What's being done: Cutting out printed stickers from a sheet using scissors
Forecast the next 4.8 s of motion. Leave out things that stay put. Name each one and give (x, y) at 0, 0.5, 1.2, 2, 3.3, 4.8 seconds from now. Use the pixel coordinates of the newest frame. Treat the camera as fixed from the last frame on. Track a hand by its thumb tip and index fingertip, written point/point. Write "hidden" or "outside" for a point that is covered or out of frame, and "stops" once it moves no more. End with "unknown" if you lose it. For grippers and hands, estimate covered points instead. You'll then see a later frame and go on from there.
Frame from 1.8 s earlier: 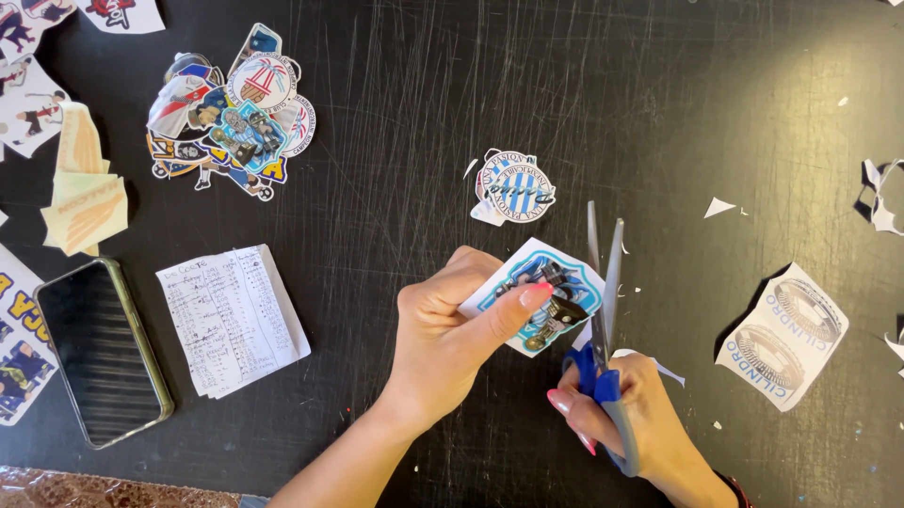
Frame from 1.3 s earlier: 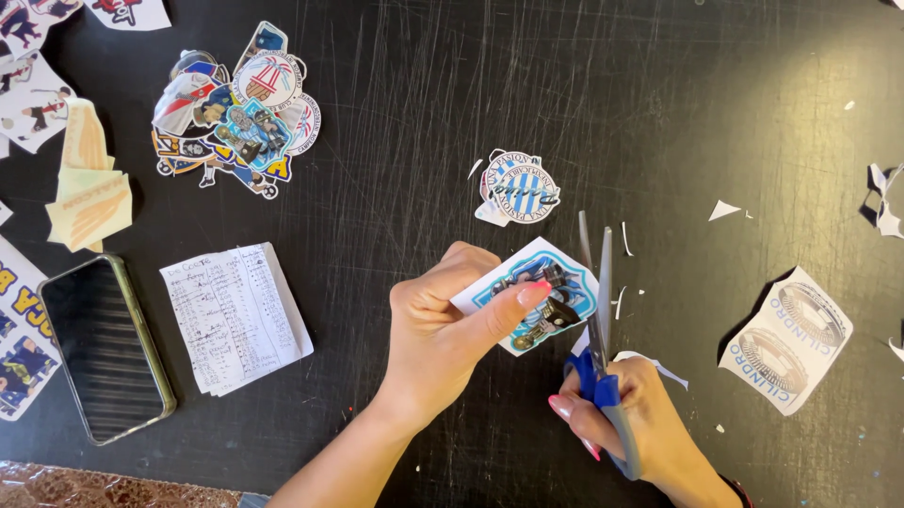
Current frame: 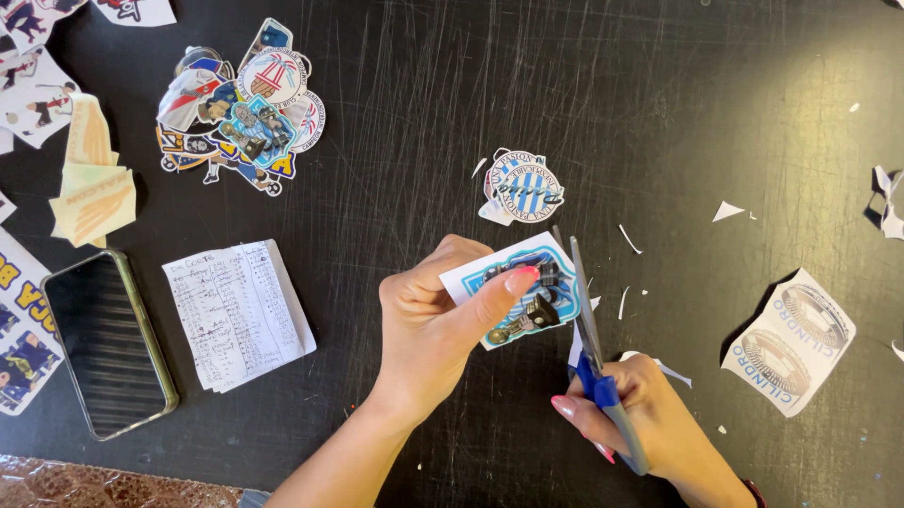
blue-handled scissors: (592, 361) (592, 356) (602, 352) (605, 352) (639, 320) (599, 352)
turquoise shield sticker with bearded man: (520, 292) (518, 284) (539, 302) (548, 310) (541, 266) (537, 281)
left hand: (524, 280)/(498, 313) (553, 291)/(540, 318) (574, 313)/(558, 338) (582, 314)/(577, 330) (562, 287)/(582, 273) (548, 316)/(569, 314)
right hand: (557, 402)/(599, 437) (553, 401)/(607, 442) (557, 406)/(582, 430) (560, 397)/(574, 420) (595, 366)/(587, 406) (558, 398)/(597, 434)

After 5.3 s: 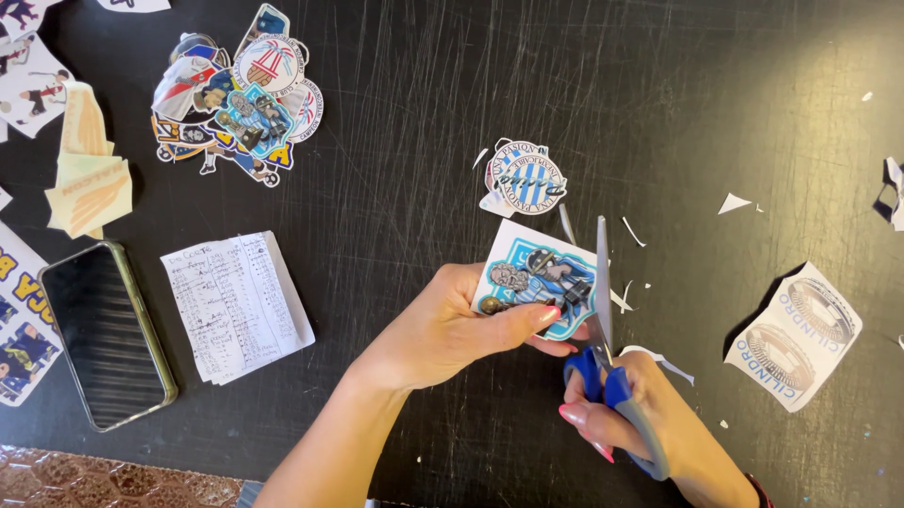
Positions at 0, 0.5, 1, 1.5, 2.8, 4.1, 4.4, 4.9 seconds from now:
blue-handled scissors: (602, 351) (608, 360) (612, 364) (618, 364) (626, 347) stops
turquoise shield sticker with bearded man: (538, 282) (554, 292) (556, 297) (564, 302) (576, 305) (575, 288) (572, 285) (560, 276)
left hand: (551, 316)/(578, 308) (562, 333)/(582, 334) (564, 338)/(587, 333) (569, 339)/(592, 334) (586, 335)/(575, 367) (570, 323)/(583, 311) (566, 319)/(579, 307) (554, 304)/(572, 297)
right hand: (563, 410)/(586, 434) (557, 414)/(592, 454) (557, 415)/(589, 451) (573, 434)/(589, 451) (561, 386)/(584, 430) (564, 381)/(585, 417) (565, 381)/(579, 407) (563, 382)/(595, 426)

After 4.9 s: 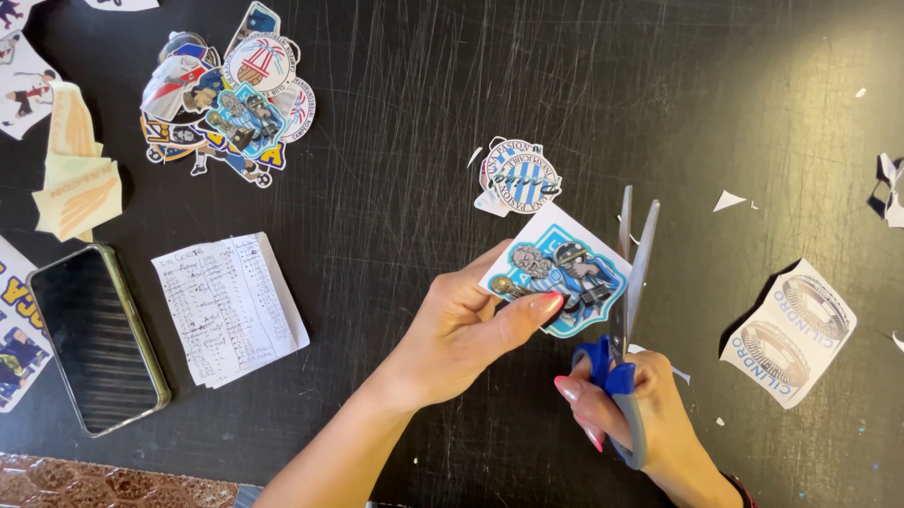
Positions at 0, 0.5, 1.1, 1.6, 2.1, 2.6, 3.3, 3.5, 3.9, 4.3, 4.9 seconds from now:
turquoise shield sticker with bearded man: (555, 274) (552, 259) (559, 277) (560, 286) (564, 269) (567, 266) (566, 266) (566, 266) (579, 283) (588, 282) (577, 275)
left hand: (549, 302)/(568, 296) (535, 282)/(557, 267) (573, 306)/(569, 347) (577, 311)/(583, 351) (565, 306)/(577, 308) (556, 297)/(553, 327) (544, 291)/(540, 329) (546, 292)/(540, 330) (566, 313)/(555, 347) (578, 314)/(584, 343) (547, 292)/(543, 334)
right hand: (560, 380)/(592, 424) (552, 381)/(580, 418) (549, 381)/(571, 423) (550, 371)/(578, 427) (553, 376)/(571, 408) (552, 383)/(577, 418) (552, 386)/(576, 422) (552, 385)/(579, 423) (559, 396)/(569, 413) stops

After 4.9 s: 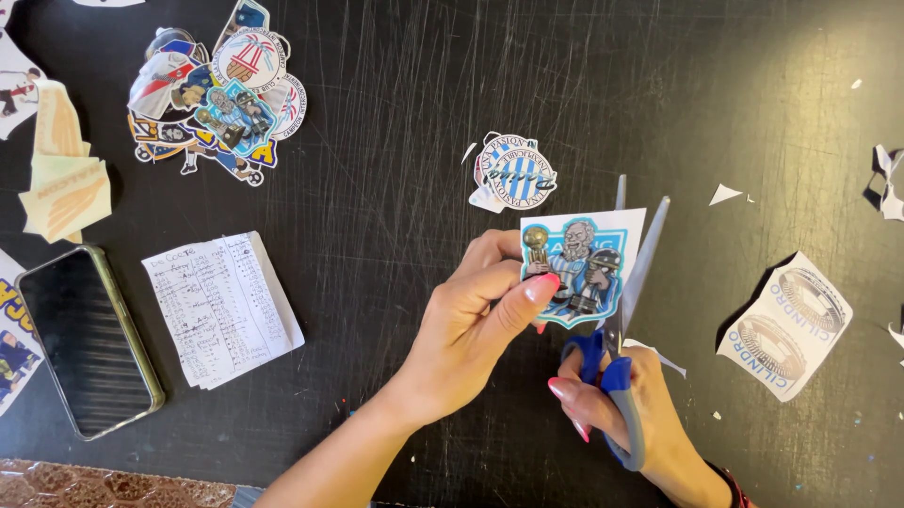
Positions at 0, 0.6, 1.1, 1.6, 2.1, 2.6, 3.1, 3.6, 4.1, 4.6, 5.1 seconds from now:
blue-handled scissors: (614, 336) (608, 340) (608, 339) (585, 356) (587, 348) (610, 348) (611, 353) (620, 345) (616, 340) stops
turquoise shield sticker with bearded man: (573, 270) (571, 270) (570, 270) (550, 262) (543, 263) (573, 294) (572, 301) (585, 300) (579, 295) (580, 292) (575, 287)
left hand: (543, 287)/(540, 330) (542, 290)/(534, 331) (539, 286)/(531, 328) (488, 260)/(499, 288) (526, 273)/(497, 318) (562, 304)/(534, 354) (559, 311)/(529, 360) (576, 315)/(554, 375) (561, 305)/(557, 347) (557, 303)/(547, 343) (550, 297)/(557, 327)
right hand: (552, 381)/(570, 410) (550, 376)/(569, 410) (552, 380)/(571, 412) (541, 399)/(572, 432) (542, 402)/(585, 441) (553, 402)/(553, 405) (553, 410)/(571, 423) (553, 383)/(558, 390) (555, 388)/(570, 410) (555, 387)/(572, 414) (553, 376)/(571, 406)

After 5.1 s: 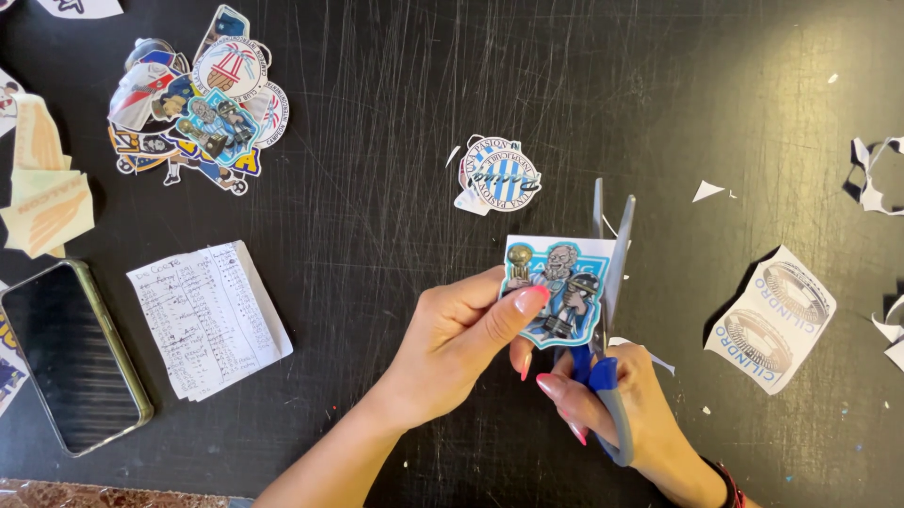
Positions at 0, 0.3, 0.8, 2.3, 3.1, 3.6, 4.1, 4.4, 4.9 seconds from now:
blue-handled scissors: (600, 339) (596, 340) (610, 336) (684, 304) (612, 325) (564, 340) stops
turquoise shield sticker with bearded man: (557, 289) (554, 288) (570, 303) (567, 305) (502, 243) (507, 253) (516, 263) stops
left hand: (532, 300)/(541, 329) (525, 293)/(515, 335) (549, 312)/(531, 362) (566, 310)/(554, 316) (495, 242)/(529, 236) (503, 258)/(531, 245) (512, 268)/(541, 251) stops
right hand: (541, 378)/(560, 407) (540, 380)/(565, 417) (543, 379)/(566, 421) (578, 325)/(583, 358) unknown

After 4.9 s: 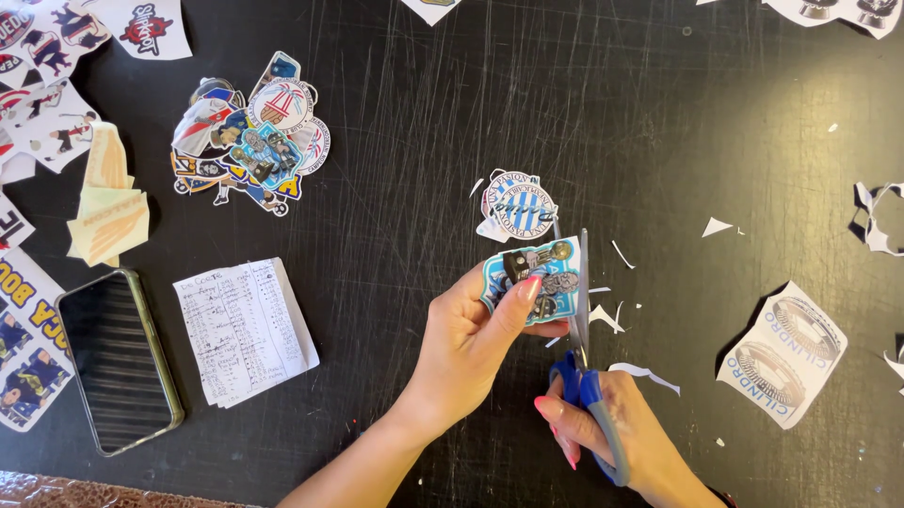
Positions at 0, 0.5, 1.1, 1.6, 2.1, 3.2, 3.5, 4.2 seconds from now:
blue-handled scissors: (581, 358) (582, 356) (582, 355) (586, 357) (618, 361) (622, 361) (620, 361) (613, 357)
turquoise shield sticker with bearded man: (534, 282) (535, 283) (534, 285) (540, 289) (578, 321) (588, 333) (586, 332) (568, 305)
left hand: (531, 286)/(555, 276) (531, 289)/(555, 276) (533, 290)/(561, 274) (540, 293)/(564, 282) (575, 331)/(589, 341) (584, 344)/(603, 338) (580, 341)/(600, 338) (552, 311)/(574, 313)
right hand: (538, 403)/(571, 449) (538, 397)/(562, 429) (537, 396)/(571, 434) (541, 405)/(570, 442) (575, 417)/(579, 446) (562, 388)/(589, 441) (562, 388)/(589, 440) (556, 388)/(584, 430)

